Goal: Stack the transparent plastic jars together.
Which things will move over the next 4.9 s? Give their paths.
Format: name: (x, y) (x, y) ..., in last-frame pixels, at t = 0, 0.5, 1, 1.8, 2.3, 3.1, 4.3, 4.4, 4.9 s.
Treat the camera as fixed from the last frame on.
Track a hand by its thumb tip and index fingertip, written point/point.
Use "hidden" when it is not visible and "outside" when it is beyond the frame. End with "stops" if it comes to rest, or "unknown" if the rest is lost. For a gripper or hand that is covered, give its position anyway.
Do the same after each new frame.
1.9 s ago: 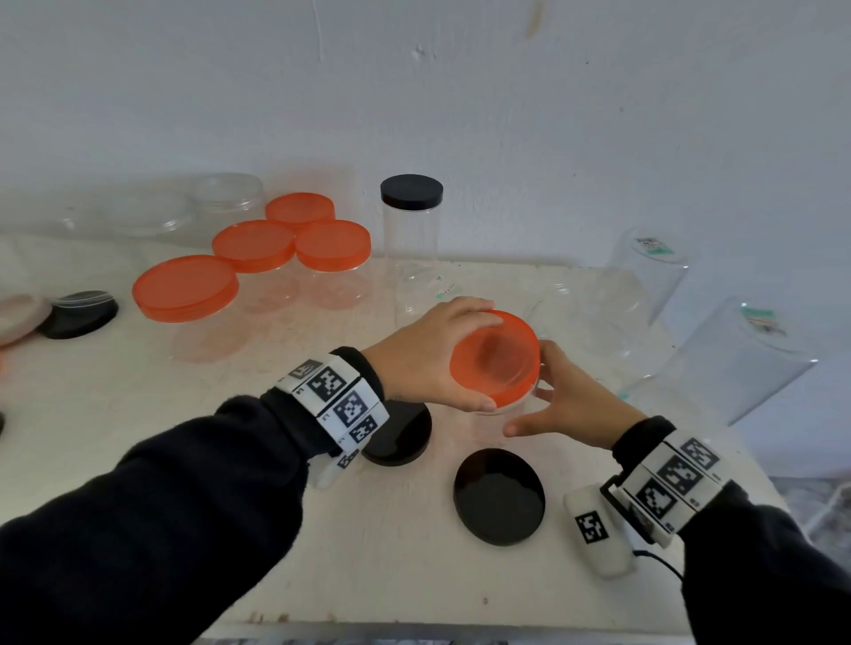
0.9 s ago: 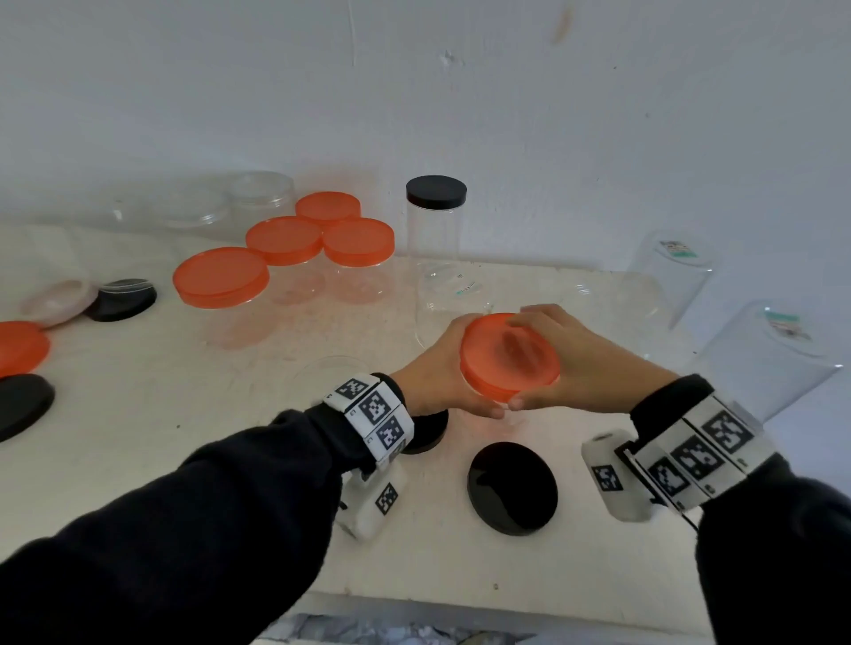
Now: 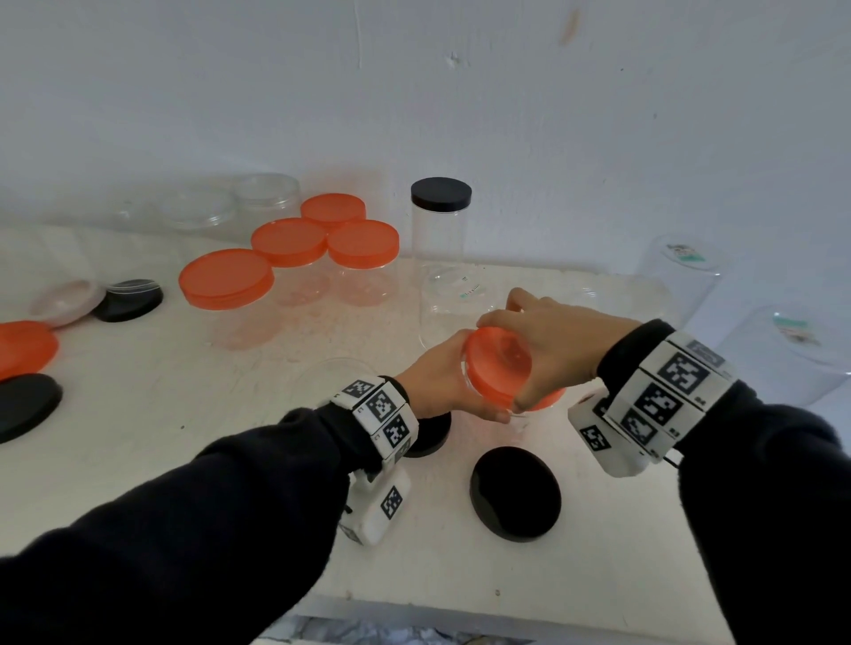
right hand: (506, 410)/(472, 323) (523, 416)/(464, 331) (467, 388)/(502, 329) (493, 407)/(472, 323) (480, 402)/(486, 321) (487, 411)/(477, 326) (479, 404)/(492, 324) (496, 423)/(474, 325) (518, 429)/(465, 335)

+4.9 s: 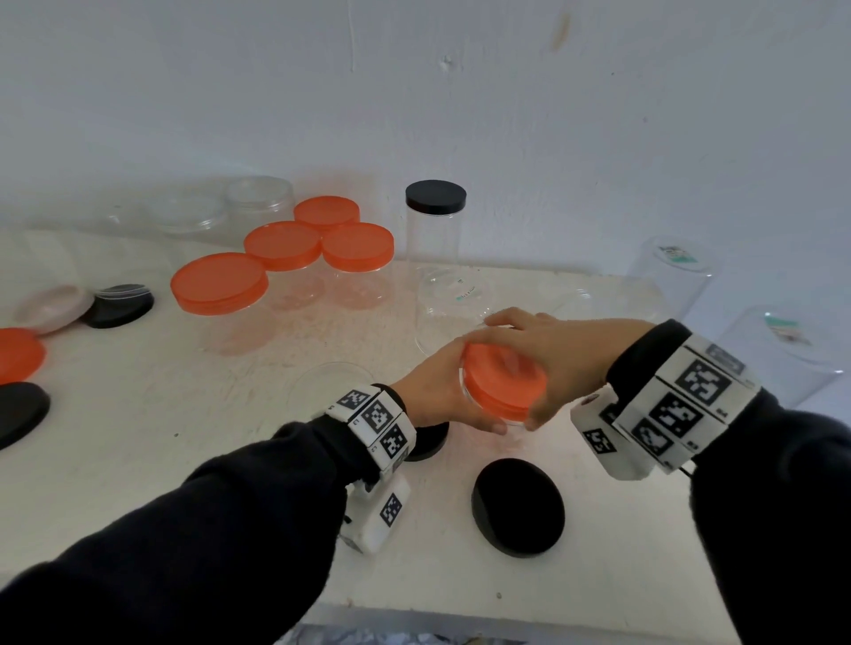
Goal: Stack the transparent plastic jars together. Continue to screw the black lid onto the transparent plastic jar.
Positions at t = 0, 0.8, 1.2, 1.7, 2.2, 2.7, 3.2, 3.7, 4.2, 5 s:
orange screw lid: (504, 379) (503, 377) (505, 372) (495, 382) (384, 318) (307, 292) (301, 284) (298, 277) stops
short transparent plastic jar: (501, 424) (501, 423) (502, 421) (499, 435) (369, 340) (303, 323) (302, 328) (300, 322) (308, 320) (308, 320)
small glossy black lid: (425, 440) (425, 440) (425, 440) (425, 440) (425, 440) (425, 440) (425, 440) (425, 440) (425, 440) (408, 430)
tall narrow transparent jar: hidden (578, 308) (578, 308) (578, 308) (578, 308) hidden hidden hidden hidden (575, 328)
left hand: (504, 427)/(501, 339) (513, 430)/(496, 345) (508, 430)/(494, 345) (489, 431)/(505, 366) (274, 292)/(266, 256) (237, 290)/(242, 262) (231, 288)/(242, 260) (249, 290)/(239, 258) (236, 291)/(240, 266) (408, 406)/(420, 372)
right hand: (517, 432)/(462, 338) (492, 420)/(470, 333) (486, 413)/(470, 342) (478, 416)/(462, 341) (368, 379)/(358, 274) (284, 335)/(298, 254) (278, 306)/(295, 270) (270, 300)/(294, 262) (410, 279)/(424, 259) (564, 377)/(582, 301)

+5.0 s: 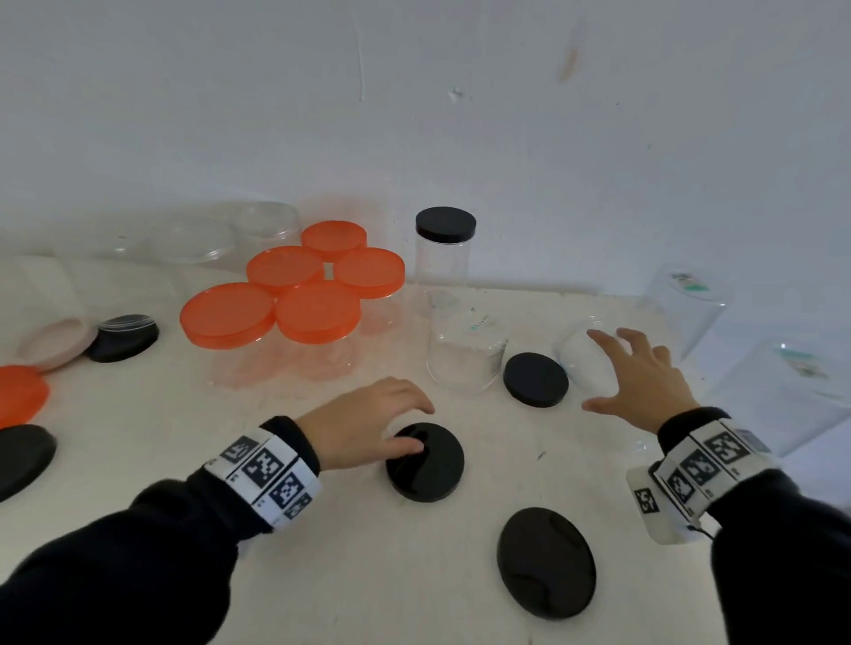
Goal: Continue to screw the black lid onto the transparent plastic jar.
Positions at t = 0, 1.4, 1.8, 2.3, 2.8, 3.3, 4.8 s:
small glossy black lid: (425, 461) (412, 397) (407, 362) (467, 346) (473, 351) (468, 350) (454, 351)
tall narrow transparent jar: (590, 356) (508, 403) (475, 400) (462, 405) (465, 404) (465, 409) (453, 411)
left hand: (432, 445)/(440, 407) (453, 441)/(435, 354) (445, 395)/(422, 316) (504, 378)/(485, 308) (506, 386)/(490, 316) (485, 423)/(424, 301) (477, 412)/(452, 327)
right hand: (581, 406)/(596, 329) (501, 452)/(531, 351) (476, 440)/(489, 355) (464, 428)/(469, 347) (460, 430)/(468, 335) (501, 398)/(474, 278) (451, 401)/(407, 328)

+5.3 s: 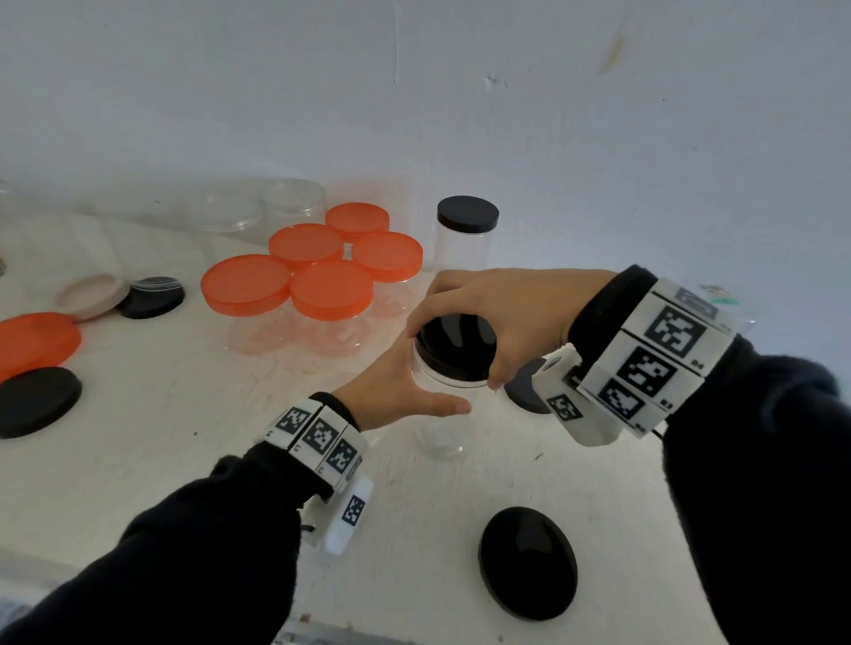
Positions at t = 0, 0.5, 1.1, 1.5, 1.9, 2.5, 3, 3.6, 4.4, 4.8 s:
right hand: (480, 388)/(403, 331) (428, 380)/(425, 315) (435, 391)/(404, 327) (458, 398)/(401, 328) (416, 376)/(423, 313) (417, 371)/(447, 315) (442, 393)/(407, 324) (445, 395)/(410, 328) (408, 363)/(450, 313) (431, 387)/(421, 322)

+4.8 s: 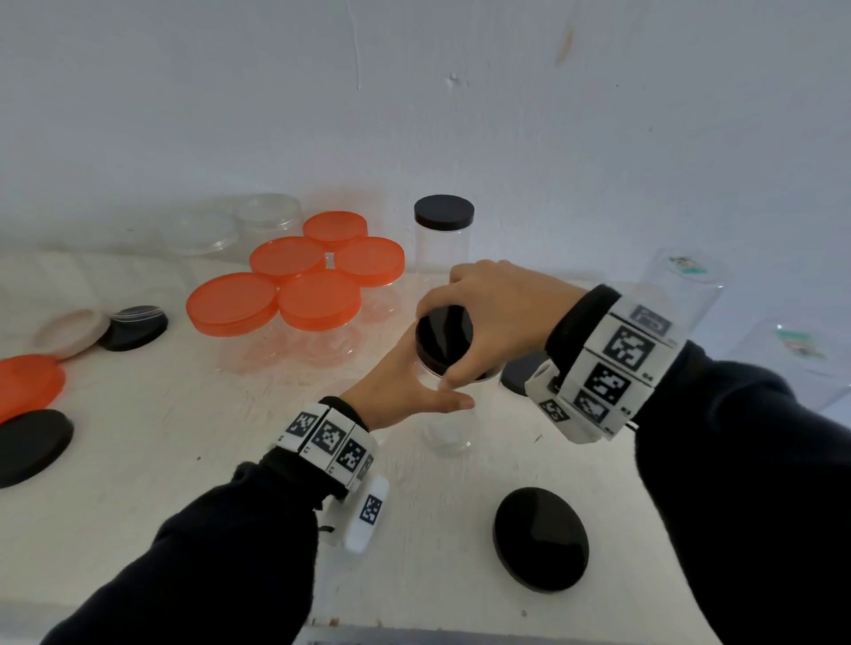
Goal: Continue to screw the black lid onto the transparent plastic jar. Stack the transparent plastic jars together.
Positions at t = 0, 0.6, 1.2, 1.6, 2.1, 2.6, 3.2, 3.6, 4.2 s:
small glossy black lid: (452, 340) (452, 344) (457, 344) (456, 348) (455, 346) (462, 346) (496, 314) (546, 228) (505, 218)
tall narrow transparent jar: (451, 399) (451, 402) (456, 403) (456, 405) (455, 404) (458, 405) (475, 375) (481, 265) (453, 247)
left hand: (479, 399)/(460, 317) (480, 399)/(460, 317) (486, 403)/(459, 318) (477, 399)/(461, 327) (479, 401)/(458, 323) (488, 406)/(464, 319) (407, 336)/(407, 315) (356, 295)/(334, 269) (354, 295)/(338, 275)
right hand: (433, 381)/(415, 320) (429, 380)/(418, 319) (431, 380)/(422, 321) (452, 393)/(406, 333) (439, 390)/(413, 315) (433, 383)/(423, 321) (470, 343)/(463, 280) (517, 227)/(538, 176) (470, 229)/(493, 170)

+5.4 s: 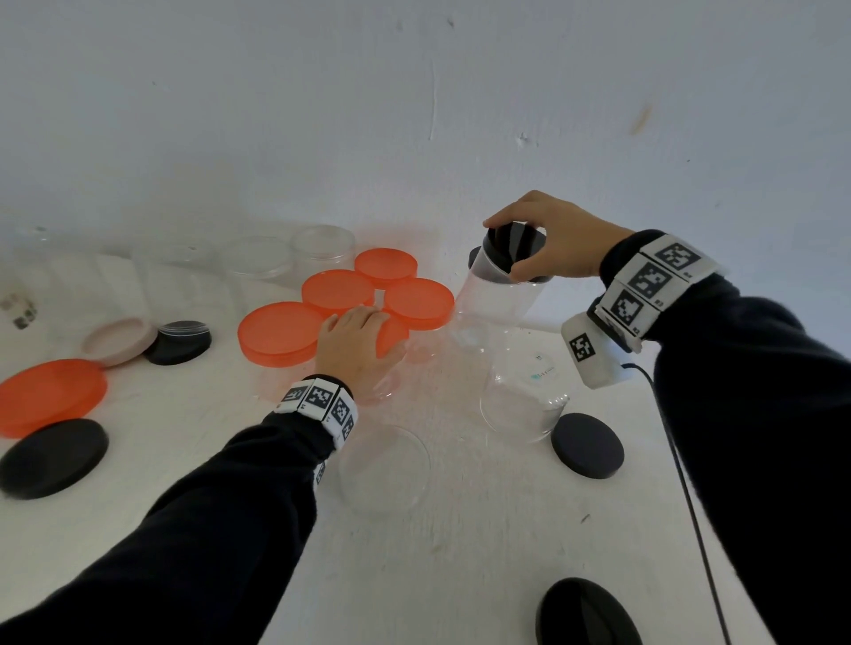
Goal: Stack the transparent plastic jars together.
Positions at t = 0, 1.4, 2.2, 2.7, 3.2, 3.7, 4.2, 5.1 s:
small glossy black lid: (516, 250) (476, 290) stops
tall narrow transparent jar: (489, 298) (470, 343) (476, 350) stops
large glossy black lid: (586, 617) (586, 617) (586, 617) (586, 617) (586, 617) (586, 644) (583, 643) (416, 464)
large transparent jar with label: outside outside outside outside outside (845, 584) (839, 575) (629, 532)
left hand: (405, 340)/(387, 315) (404, 338)/(386, 316) (409, 343)/(385, 315) (404, 338)/(385, 312) (545, 470)/(531, 436) outside/(632, 601) outside/(625, 605) (421, 516)/(439, 428)
right hand: (508, 269)/(486, 225) (497, 299)/(485, 262) (799, 458)/(822, 406) (816, 476)/outside (752, 473)/(777, 410) (722, 456)/(744, 406) (721, 458)/(743, 410) (583, 509)/(609, 421)

